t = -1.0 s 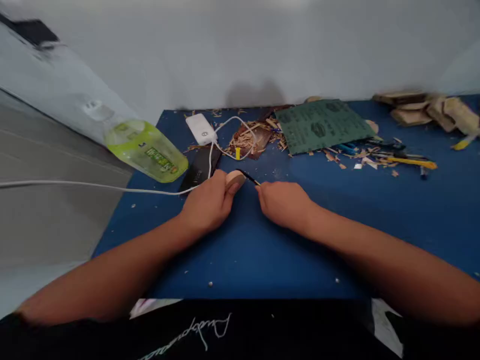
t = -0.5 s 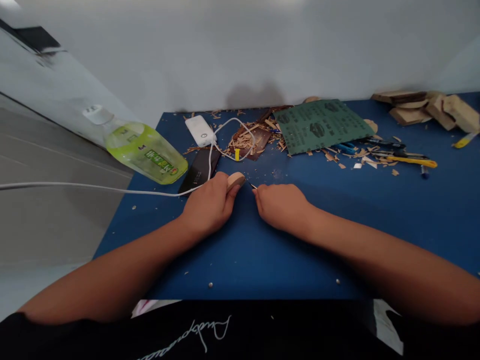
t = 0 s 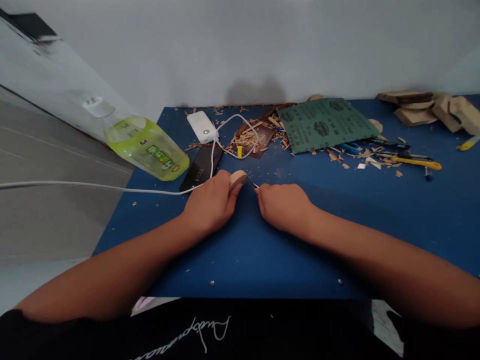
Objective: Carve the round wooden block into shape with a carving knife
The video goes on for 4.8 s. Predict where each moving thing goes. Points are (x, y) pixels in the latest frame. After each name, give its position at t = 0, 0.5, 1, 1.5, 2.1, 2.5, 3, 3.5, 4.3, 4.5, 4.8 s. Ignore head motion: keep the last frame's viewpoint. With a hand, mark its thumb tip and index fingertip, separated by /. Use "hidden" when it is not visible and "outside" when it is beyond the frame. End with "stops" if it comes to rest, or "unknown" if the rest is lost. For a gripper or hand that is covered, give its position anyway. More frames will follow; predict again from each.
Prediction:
round wooden block: (237, 179) (237, 180) (238, 179) (237, 179) (237, 180) (237, 181) (238, 180) (240, 192) (238, 194) stops
left hand: (240, 187)/(229, 188) (240, 187)/(230, 188) (241, 186)/(230, 188) (241, 186)/(230, 187) (240, 187)/(230, 189) (240, 187)/(232, 187) (241, 187)/(230, 188) (241, 198)/(240, 190) (250, 201)/(243, 185) (250, 206)/(244, 181) (251, 211)/(245, 181)

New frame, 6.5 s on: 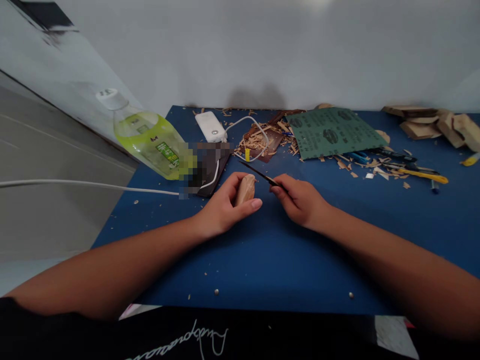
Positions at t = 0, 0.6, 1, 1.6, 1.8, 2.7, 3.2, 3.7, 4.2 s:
round wooden block: (245, 190) (246, 195) (245, 193) (246, 200) (246, 201) (243, 203) (254, 217) (254, 212) (255, 213)
carving knife with yellow handle: (272, 182) (263, 194) (270, 175) (275, 173) (277, 172) (281, 179) (284, 196) (289, 202) (272, 210)
left hand: (262, 203)/(254, 184) (263, 211)/(258, 189) (253, 207)/(257, 194) (260, 217)/(259, 192) (259, 218)/(257, 191) (243, 204)/(258, 193) (268, 245)/(265, 206) (272, 237)/(264, 201) (274, 230)/(262, 199)
right hand: (273, 191)/(270, 191) (271, 199)/(266, 194) (283, 183)/(277, 177) (282, 181)/(277, 176) (281, 181)/(278, 176) (278, 185)/(287, 192) (284, 188)/(268, 176) (289, 197)/(284, 202) (279, 205)/(274, 208)

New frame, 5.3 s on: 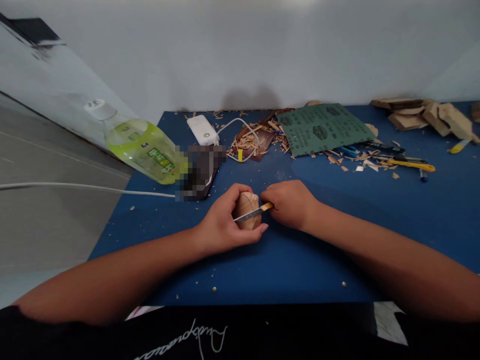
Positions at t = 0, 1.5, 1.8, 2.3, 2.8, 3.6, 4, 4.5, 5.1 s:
round wooden block: (247, 210) (249, 216) (247, 209) (242, 201) stops
carving knife with yellow handle: (264, 207) (268, 209) (271, 184) (281, 175) (283, 171) (297, 162) (288, 171) (286, 165) (275, 168)
left hand: (266, 228)/(253, 198) (270, 237)/(256, 206) (269, 237)/(256, 206) (259, 221)/(251, 198) stops
right hand: (271, 204)/(267, 207) (272, 202)/(270, 206) (283, 179)/(280, 184) (280, 185)/(276, 189) (265, 182)/(262, 187) (281, 177)/(263, 160) (278, 184)/(262, 180) (272, 164)/(262, 166) (267, 181)/(263, 177)

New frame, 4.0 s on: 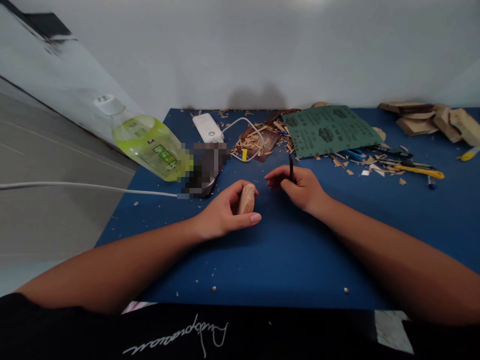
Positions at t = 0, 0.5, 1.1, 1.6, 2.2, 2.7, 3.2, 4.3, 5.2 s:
round wooden block: (246, 199) (247, 200) (247, 201) (247, 200) (247, 201) (246, 207) (247, 210) stops
carving knife with yellow handle: (292, 172) (290, 167) (279, 169) (280, 171) (273, 169) (273, 182) (290, 176) (264, 205) (264, 207)
left hand: (262, 219)/(256, 197) (263, 220)/(257, 197) (264, 220)/(257, 197) (263, 220)/(257, 198) (263, 220)/(257, 197) (261, 232)/(255, 199) (259, 234)/(255, 200) (266, 233)/(256, 201) (265, 235)/(255, 202)
right hand: (281, 185)/(266, 180) (276, 165)/(266, 167) (271, 182)/(267, 177) (271, 178)/(263, 170) (269, 178)/(268, 188) (279, 183)/(264, 166) (290, 175)/(273, 155) (278, 198)/(274, 202) (277, 202)/(273, 207)

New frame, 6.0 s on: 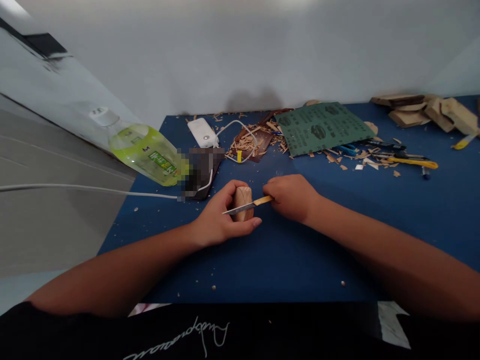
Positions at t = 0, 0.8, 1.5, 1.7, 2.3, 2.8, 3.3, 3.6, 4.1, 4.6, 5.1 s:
carving knife with yellow handle: (259, 201) (271, 180) (277, 166) (275, 176) (281, 181) (274, 184) (274, 186) (272, 188) (265, 199) (262, 208) (265, 194)
left hand: (261, 223)/(249, 196) (260, 224)/(246, 195) (262, 227)/(247, 196) (261, 226)/(245, 194) (250, 194)/(249, 187) (246, 190)/(246, 185) (241, 194)/(244, 184) (231, 186)/(242, 186) (259, 227)/(247, 202) (261, 235)/(248, 208) (257, 236)/(247, 206)
right hand: (272, 195)/(269, 199) (283, 181)/(280, 185) (293, 173)/(290, 177) (285, 176)/(283, 181) (282, 193)/(281, 196) (279, 194)/(280, 198) (280, 195)/(278, 199) (279, 195)/(277, 200) (275, 198)/(271, 203) (275, 201)/(272, 206) (279, 190)/(274, 193)

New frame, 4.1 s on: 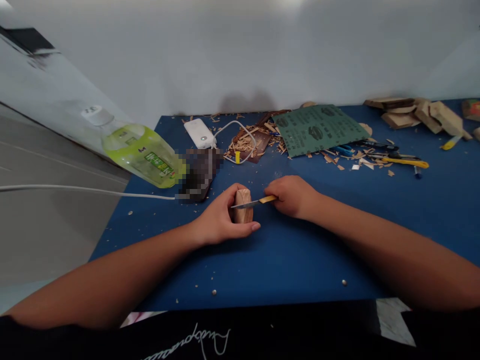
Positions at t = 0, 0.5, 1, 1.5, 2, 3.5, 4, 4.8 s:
round wooden block: (243, 206) (245, 213) (243, 212) (244, 217) (243, 213) (241, 211) (246, 215) (247, 217)
carving knife with yellow handle: (265, 200) (261, 209) (264, 195) (263, 212) (260, 204) (270, 195) (264, 210) (263, 206)
left hand: (260, 228)/(248, 203) (262, 236)/(249, 210) (258, 237)/(247, 208) (262, 243)/(249, 213) (262, 235)/(246, 209) (262, 232)/(245, 202) (264, 236)/(249, 206) (266, 237)/(249, 210)
right hand: (274, 199)/(271, 204) (274, 202)/(271, 207) (278, 190)/(274, 194) (275, 203)/(272, 208) (275, 199)/(271, 204) (274, 196)/(273, 202) (274, 204)/(270, 207) (274, 201)/(270, 206)

